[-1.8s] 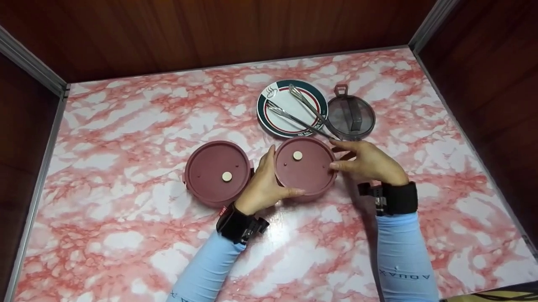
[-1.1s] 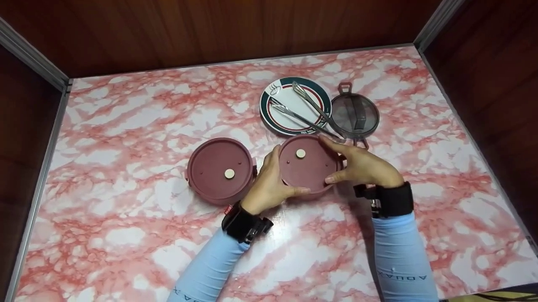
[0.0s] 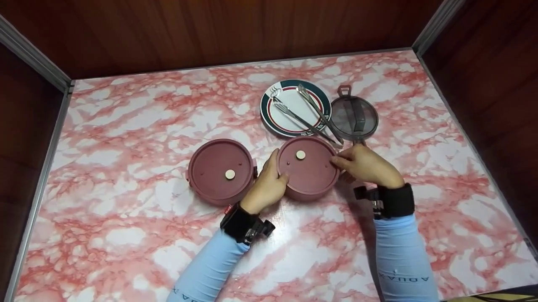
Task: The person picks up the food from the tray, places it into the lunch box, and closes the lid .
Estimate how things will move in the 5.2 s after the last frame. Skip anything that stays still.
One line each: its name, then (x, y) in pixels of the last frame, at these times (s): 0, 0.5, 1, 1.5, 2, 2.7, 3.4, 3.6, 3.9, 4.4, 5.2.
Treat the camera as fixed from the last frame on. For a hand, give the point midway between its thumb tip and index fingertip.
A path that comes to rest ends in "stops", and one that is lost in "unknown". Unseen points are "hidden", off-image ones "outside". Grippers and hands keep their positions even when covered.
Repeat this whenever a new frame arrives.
pink round lunch box tier with lid: (308, 167) (309, 166) (298, 151) (249, 147) (214, 153) (216, 159) stops
left hand: (286, 157) (285, 155) (272, 142) (222, 136) (189, 141) (191, 150) (195, 151) stops
right hand: (337, 163) (339, 160) (332, 136) (286, 149) (249, 151) (248, 157) (250, 158) (248, 156) (248, 154) (250, 144) (251, 140)

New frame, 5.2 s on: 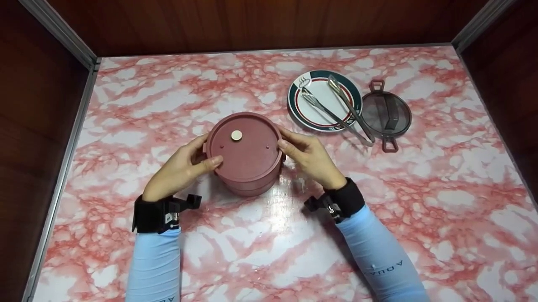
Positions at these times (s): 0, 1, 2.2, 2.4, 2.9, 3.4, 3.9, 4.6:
left hand: (225, 142) (224, 144) (227, 148) (226, 148) (226, 149) (227, 150) (221, 147) (215, 157)
right hand: (282, 132) (285, 134) (292, 145) (296, 146) (289, 154) (287, 154) (293, 141) (289, 152)

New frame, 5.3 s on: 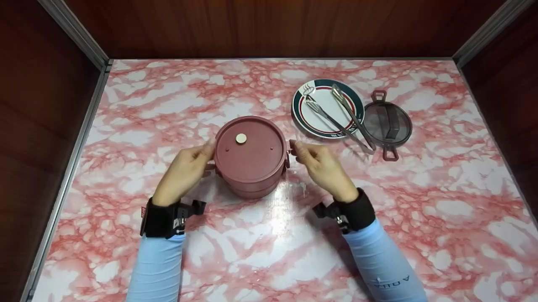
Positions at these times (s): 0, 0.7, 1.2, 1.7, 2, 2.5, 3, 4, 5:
pink round lunch box tier with lid: (250, 152) (250, 152) (251, 152) (252, 152) (260, 152) (279, 150) stops
pink round lunch box tier with lid: (251, 192) (251, 192) (251, 192) (251, 192) (260, 191) (276, 189) stops
left hand: (222, 143) (230, 149) (231, 152) (232, 150) (238, 149) (251, 153) (255, 145) (254, 143) (253, 137)
right hand: (297, 147) (283, 150) (283, 152) (284, 150) (292, 149) (313, 151) (312, 149) (312, 149) (331, 136)

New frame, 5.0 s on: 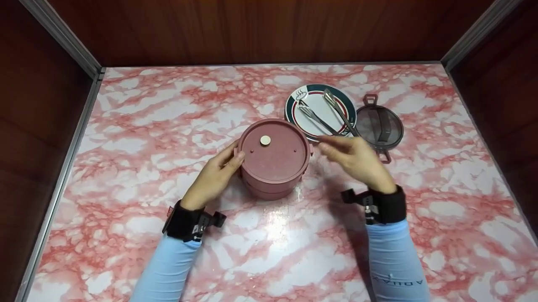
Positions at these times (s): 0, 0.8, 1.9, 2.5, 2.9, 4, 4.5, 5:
smoky transparent lid with handle: (379, 127) (378, 126) (400, 131) (371, 111) (330, 126) (269, 150) stops
left hand: (246, 143) (247, 142) (248, 143) (247, 142) (247, 142) (231, 139) stops
right hand: (323, 140) (390, 109) (409, 107) (375, 90) (327, 108) (262, 141) stops

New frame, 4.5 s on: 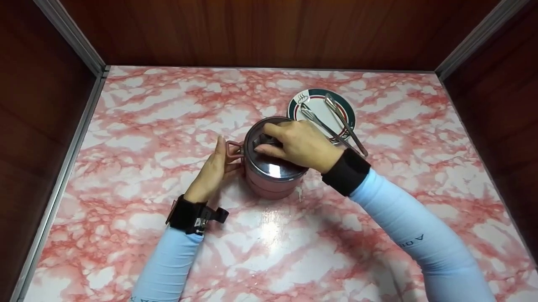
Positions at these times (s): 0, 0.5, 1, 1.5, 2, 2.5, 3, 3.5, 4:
left hand: (239, 138) (241, 139) (242, 147) (238, 139) (248, 143) stops
right hand: (268, 141) (268, 142) (289, 122) (317, 135) (318, 140) (320, 143) (317, 142) stops

